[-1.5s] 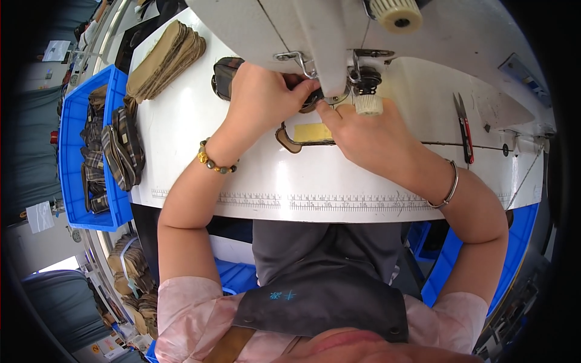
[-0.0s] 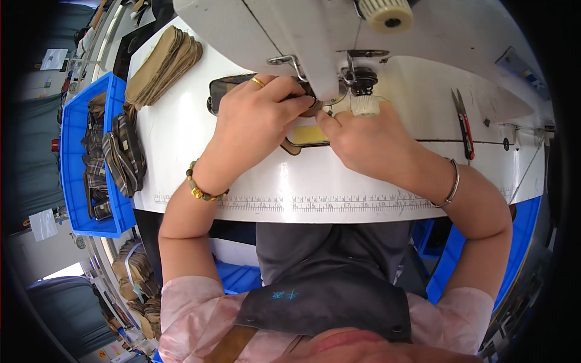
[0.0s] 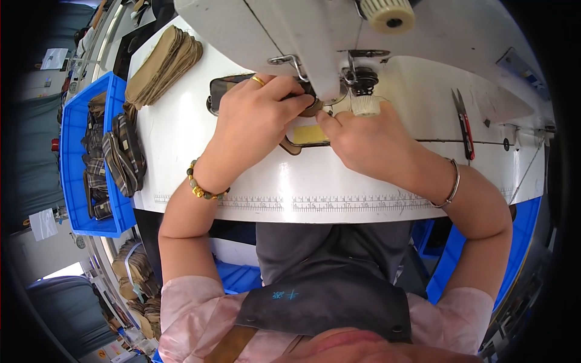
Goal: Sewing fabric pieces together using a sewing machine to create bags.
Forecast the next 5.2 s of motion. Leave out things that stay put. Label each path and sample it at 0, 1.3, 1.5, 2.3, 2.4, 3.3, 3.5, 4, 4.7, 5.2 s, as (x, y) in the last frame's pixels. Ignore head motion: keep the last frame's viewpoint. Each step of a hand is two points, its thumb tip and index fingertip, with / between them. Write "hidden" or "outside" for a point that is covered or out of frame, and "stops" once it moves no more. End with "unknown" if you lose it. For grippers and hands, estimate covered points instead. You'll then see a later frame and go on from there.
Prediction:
left hand: (293, 110)/(306, 97) (296, 110)/(316, 100) (295, 106)/(308, 98) (300, 108)/(316, 99) (301, 107)/(316, 98) (287, 94)/(294, 88) (296, 113)/(311, 105) (284, 89)/(300, 80) (296, 106)/(314, 100) (296, 101)/(312, 99)
right hand: (339, 135)/(337, 130) (336, 135)/(331, 121) (337, 136)/(336, 129) (343, 131)/(327, 112) (343, 127)/(331, 115) (338, 120)/(337, 115) (341, 122)/(339, 119) (340, 122)/(338, 118) (348, 121)/(342, 117) (348, 122)/(339, 114)

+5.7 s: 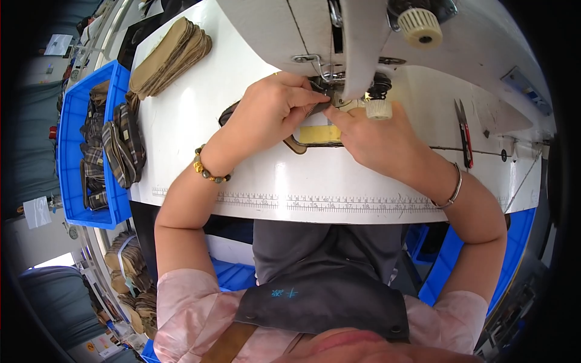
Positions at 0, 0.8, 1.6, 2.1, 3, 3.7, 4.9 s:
dark plaid zippered pouch with tan lining: (274, 107) (278, 112) (287, 136) (292, 139) (297, 144) (300, 143) (306, 143)
left hand: (307, 108)/(321, 100) (309, 103)/(326, 94) (304, 107)/(321, 99) (310, 106)/(322, 97) (311, 106)/(322, 97) (316, 104)/(325, 97) (312, 129)/(318, 116)
right hand: (347, 128)/(337, 117) (345, 122)/(334, 111) (339, 122)/(345, 121) (348, 120)/(345, 117) (346, 130)/(342, 128) (347, 129)/(347, 129) (342, 133)/(350, 131)

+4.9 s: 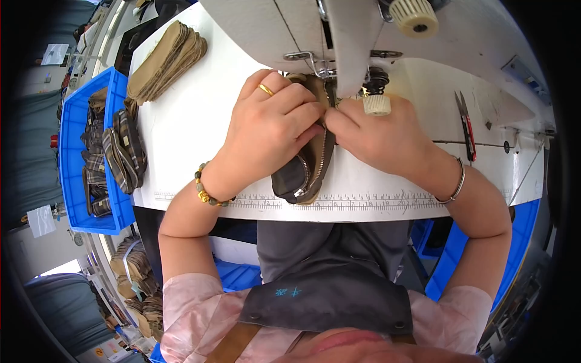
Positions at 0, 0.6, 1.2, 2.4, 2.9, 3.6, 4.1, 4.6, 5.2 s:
dark plaid zippered pouch with tan lining: (306, 142) (308, 139) (308, 136) (311, 128) (307, 109) (308, 106) (298, 91) (290, 83) (290, 82)
left hand: (312, 127)/(317, 114) (305, 138)/(313, 121) (318, 138)/(324, 122) (315, 144)/(328, 130) (315, 119)/(324, 101) (312, 135)/(330, 124) (313, 106)/(322, 99) (314, 128)/(314, 104) (304, 118)/(320, 107)
right hand: (341, 130)/(350, 128) (347, 175)/(349, 161) (350, 178)/(352, 162) (349, 178)/(351, 170) (347, 156)/(350, 150) (347, 170)/(345, 154) (348, 143)/(351, 140) (348, 141)/(343, 129) (345, 145)/(342, 136)

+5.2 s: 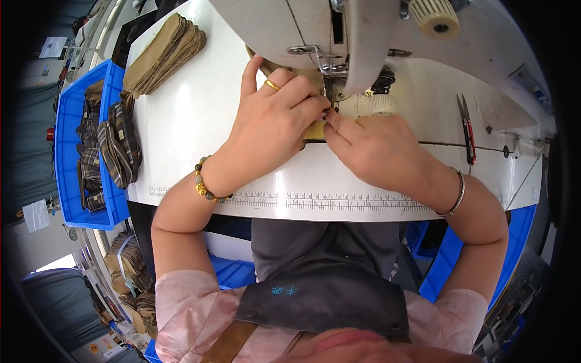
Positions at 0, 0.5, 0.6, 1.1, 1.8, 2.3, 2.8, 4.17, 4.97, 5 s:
dark plaid zippered pouch with tan lining: (290, 77) (290, 79) (289, 78) (283, 76) (271, 76) (271, 79) (269, 81) (273, 72) stops
left hand: (303, 115)/(320, 104) (312, 121)/(323, 113) (313, 121)/(323, 111) (309, 111)/(323, 100) (308, 95)/(321, 84) (307, 99)/(323, 88) (307, 100)/(325, 87) (303, 108)/(322, 96) stops
right hand: (344, 143)/(342, 134) (342, 148)/(343, 141) (342, 149)/(343, 143) (343, 136)/(339, 124) (345, 131)/(344, 124) (346, 132)/(349, 129) (351, 126)/(349, 123) (350, 113)/(352, 111) (349, 119)/(356, 117) (349, 119)/(356, 118)

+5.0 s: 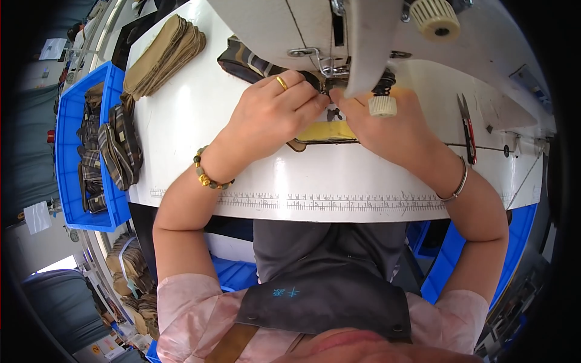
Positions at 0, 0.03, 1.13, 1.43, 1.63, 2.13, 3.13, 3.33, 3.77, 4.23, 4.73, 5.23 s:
dark plaid zippered pouch with tan lining: (270, 71) (270, 71) (270, 74) (269, 76) (269, 77) (268, 81) (266, 77) (268, 76) (271, 76) (267, 81) (265, 88) (266, 88)
left hand: (304, 112)/(317, 100) (304, 113)/(319, 97) (307, 108)/(321, 97) (305, 108)/(319, 94) (301, 104)/(316, 91) (300, 105)/(313, 92) (304, 102)/(312, 92) (302, 97)/(308, 82) (297, 88)/(312, 76) (300, 102)/(314, 88) (303, 109)/(317, 90) (305, 102)/(318, 87)
right hand: (349, 120)/(357, 118) (349, 120)/(357, 119) (353, 118)/(358, 118) (355, 118)/(358, 120) (354, 109)/(360, 116) (354, 103)/(365, 112) (347, 116)/(351, 117) (350, 115)/(350, 115) (353, 115)/(353, 116) (347, 113)/(354, 113) (355, 113)/(357, 114) (357, 111)/(363, 113)

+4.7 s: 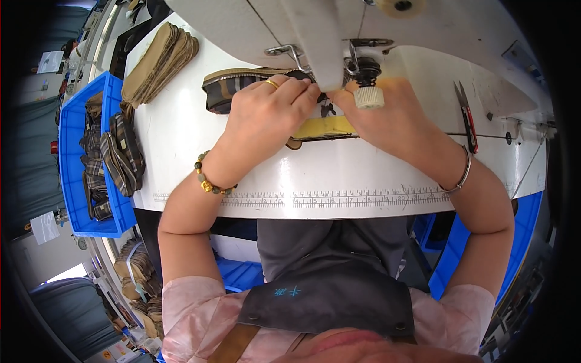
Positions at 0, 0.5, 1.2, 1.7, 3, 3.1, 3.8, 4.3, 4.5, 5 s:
dark plaid zippered pouch with tan lining: (260, 88) (261, 88) (262, 87) (260, 88) (251, 174) (260, 181) (457, 176) hidden hidden hidden
tan oblong fabric piece: (147, 60) (147, 60) (147, 60) (147, 60) (147, 60) (147, 60) (147, 60) (147, 60) (152, 56) (164, 73)
left hand: (298, 106)/(311, 87) (300, 99)/(312, 84) (296, 104)/(316, 92) (297, 102)/(316, 91) (293, 202)/(300, 195) (302, 211)/(308, 206) (256, 194)/(249, 175) (184, 101)/(180, 91) (165, 54)/(165, 48) (180, 72)/(177, 68)
right hand: (351, 107)/(354, 109) (353, 105)/(359, 107) (347, 117)/(341, 117) (350, 118)/(344, 117) (311, 184)/(305, 176) (313, 191)/(305, 182) (481, 219)/(486, 198) (506, 250)/(512, 256) (513, 220)/(525, 218) (395, 164)/(383, 152)

